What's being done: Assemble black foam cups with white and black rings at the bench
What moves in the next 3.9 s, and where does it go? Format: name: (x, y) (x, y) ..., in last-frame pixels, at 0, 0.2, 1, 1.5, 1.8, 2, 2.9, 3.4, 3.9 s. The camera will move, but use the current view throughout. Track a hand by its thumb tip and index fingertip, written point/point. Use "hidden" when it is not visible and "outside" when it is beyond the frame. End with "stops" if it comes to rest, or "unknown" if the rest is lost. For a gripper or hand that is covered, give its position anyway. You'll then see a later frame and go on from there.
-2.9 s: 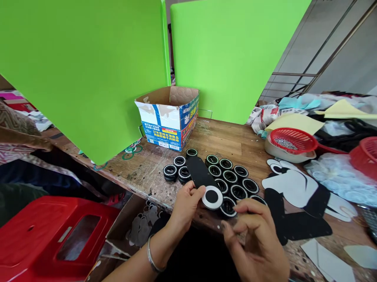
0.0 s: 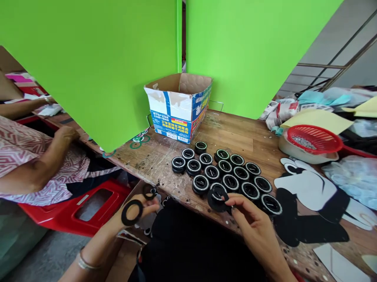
black foam ring: hidden (162, 215) (187, 227) (193, 225) (180, 217) (166, 214) (175, 239) (179, 225) (188, 208)
black foam ring: hidden (180, 189) (201, 195) (202, 197) (193, 189) (180, 186) (192, 204) (178, 191) (182, 182)
black foam ring: (218, 200) (211, 210) (213, 217) (215, 221) (218, 217) (222, 218) (215, 221) hidden hidden
right hand: (232, 207)/(226, 206) (225, 211)/(219, 215) (245, 225)/(247, 236) (229, 235)/(224, 232) (229, 226)/(223, 229) (229, 218)/(230, 229) (218, 235)/(211, 236) (227, 209)/(242, 191) (223, 195)/(232, 180)

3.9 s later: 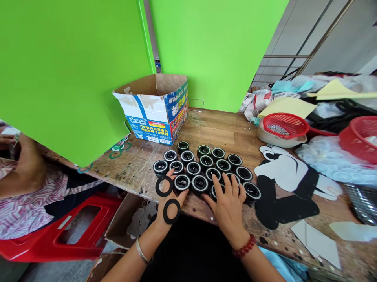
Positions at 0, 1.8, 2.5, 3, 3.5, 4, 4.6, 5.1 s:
black foam ring: (171, 211) hidden (152, 216) (163, 230) (163, 235) (163, 234) (164, 236) (170, 227)
black foam ring: (164, 186) hidden (158, 187) (173, 204) (173, 209) (173, 208) (173, 208) (182, 201)
black foam ring: hidden hidden (200, 202) (206, 217) (203, 219) (201, 217) stops
black foam cup with white rim: (182, 184) hidden (181, 195) (202, 218) stops
right hand: (206, 192)/(213, 176) (166, 176)/(165, 178) (206, 202)/(212, 212) (214, 212)/(219, 223) (213, 217)/(219, 228) (211, 216)/(214, 226) (211, 216)/(215, 228) (207, 208)/(208, 211)

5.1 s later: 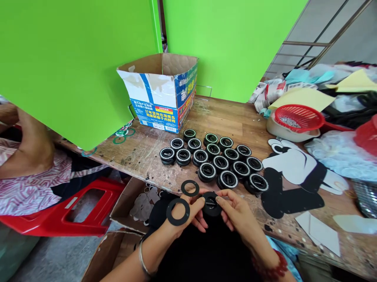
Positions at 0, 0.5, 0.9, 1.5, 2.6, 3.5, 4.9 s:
black foam ring: (178, 211) (159, 202) (116, 170) (164, 206) (172, 230) (165, 205) (178, 191)
black foam ring: (190, 188) (170, 180) (111, 154) (171, 174) (203, 204) (203, 195) (202, 195)
black foam ring: (211, 203) (193, 191) (138, 156) (135, 154) stops
black foam cup with white rim: (211, 205) (193, 193) (139, 158) (135, 156) stops
black foam cup with white rim: (167, 155) (167, 155) (167, 155) (184, 177) (199, 189) (202, 198) (203, 197)
left hand: (209, 198)/(207, 192) (189, 185)/(188, 180) (136, 154)/(134, 152) (184, 182)/(183, 180) (196, 217)/(198, 213) (197, 190)/(195, 195) (207, 186)/(202, 187)
right hand: (215, 195)/(215, 198) (219, 194)/(215, 197) (207, 203)/(206, 208) (219, 204)/(216, 208) (212, 200)/(216, 210) (210, 196)/(214, 204) (205, 185)/(205, 190)

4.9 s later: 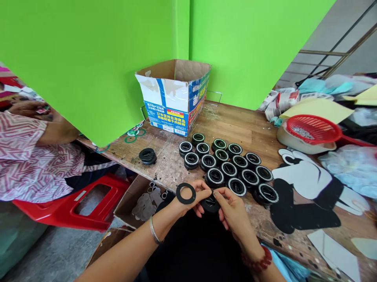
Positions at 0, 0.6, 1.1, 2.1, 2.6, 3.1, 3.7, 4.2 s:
black foam ring: (186, 193) (145, 180) (182, 183) (202, 194) (216, 201) (212, 200) stops
black foam ring: (210, 201) (160, 161) stops
black foam cup with white rim: (210, 203) (160, 163) stops
black foam cup with white rim: (191, 161) (191, 161) (192, 164) (201, 189) (211, 200) stops
left hand: (216, 192)/(210, 192) (160, 160)/(154, 158) (193, 173)/(195, 169) (194, 181)/(192, 176) (209, 192)/(203, 195) stops
right hand: (214, 190)/(212, 195) (202, 201)/(200, 203) (208, 209)/(206, 211) (215, 232)/(216, 244) (222, 200)/(220, 204) (218, 198)/(218, 204) (218, 198)/(218, 206) (218, 199)/(223, 208)

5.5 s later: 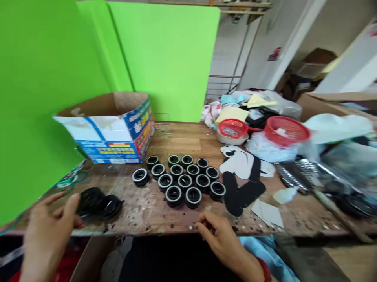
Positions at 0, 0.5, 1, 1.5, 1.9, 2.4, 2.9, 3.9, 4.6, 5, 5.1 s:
black foam strip with white backing: (232, 193) (231, 192) (247, 183) (162, 207) (156, 220) (151, 216) (156, 208) (186, 207) (176, 206) (169, 218) (169, 221)
black foam ring: hidden hidden hidden hidden hidden (163, 234) (139, 260) (152, 258) (149, 266) (141, 275) (141, 275)
right hand: (198, 221)/(199, 228) (230, 207)/(235, 197) (258, 193)/(252, 191) (181, 223)/(172, 209) (172, 224)/(169, 228) (171, 227)/(171, 239) (158, 242)/(149, 225) (199, 210)/(196, 211) (181, 224)/(172, 223) (173, 218)/(173, 225) (171, 220)/(171, 229)

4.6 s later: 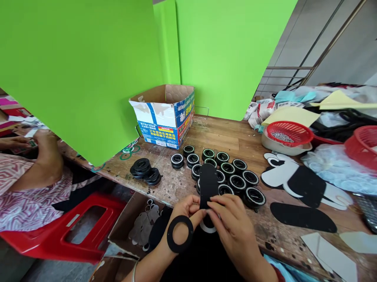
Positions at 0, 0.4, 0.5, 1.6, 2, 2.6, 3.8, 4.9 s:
black foam strip with white backing: (209, 195) (200, 203) (199, 205) (193, 216) (195, 225) (125, 231) hidden hidden
black foam ring: (180, 233) (174, 236) (174, 237) (170, 233) (170, 240) (121, 229) (193, 233) (173, 222)
black foam ring: hidden hidden hidden (175, 200) (178, 203) (125, 206) (199, 196) (174, 189)
black foam ring: hidden hidden hidden hidden (202, 206) (201, 202) (211, 212) (200, 208)
left hand: (212, 210)/(204, 207) (210, 222)/(205, 199) (212, 227)/(207, 199) (199, 206)/(198, 203) (203, 224)/(201, 217) (134, 216)/(132, 212) (211, 212)/(212, 211) (185, 206)/(187, 194)
right hand: (213, 212)/(205, 207) (205, 203)/(203, 210) (204, 205)/(201, 213) (203, 211)/(196, 209) (205, 205)/(205, 215) (207, 204)/(207, 203) (221, 209)/(219, 213) (208, 204)/(207, 210)

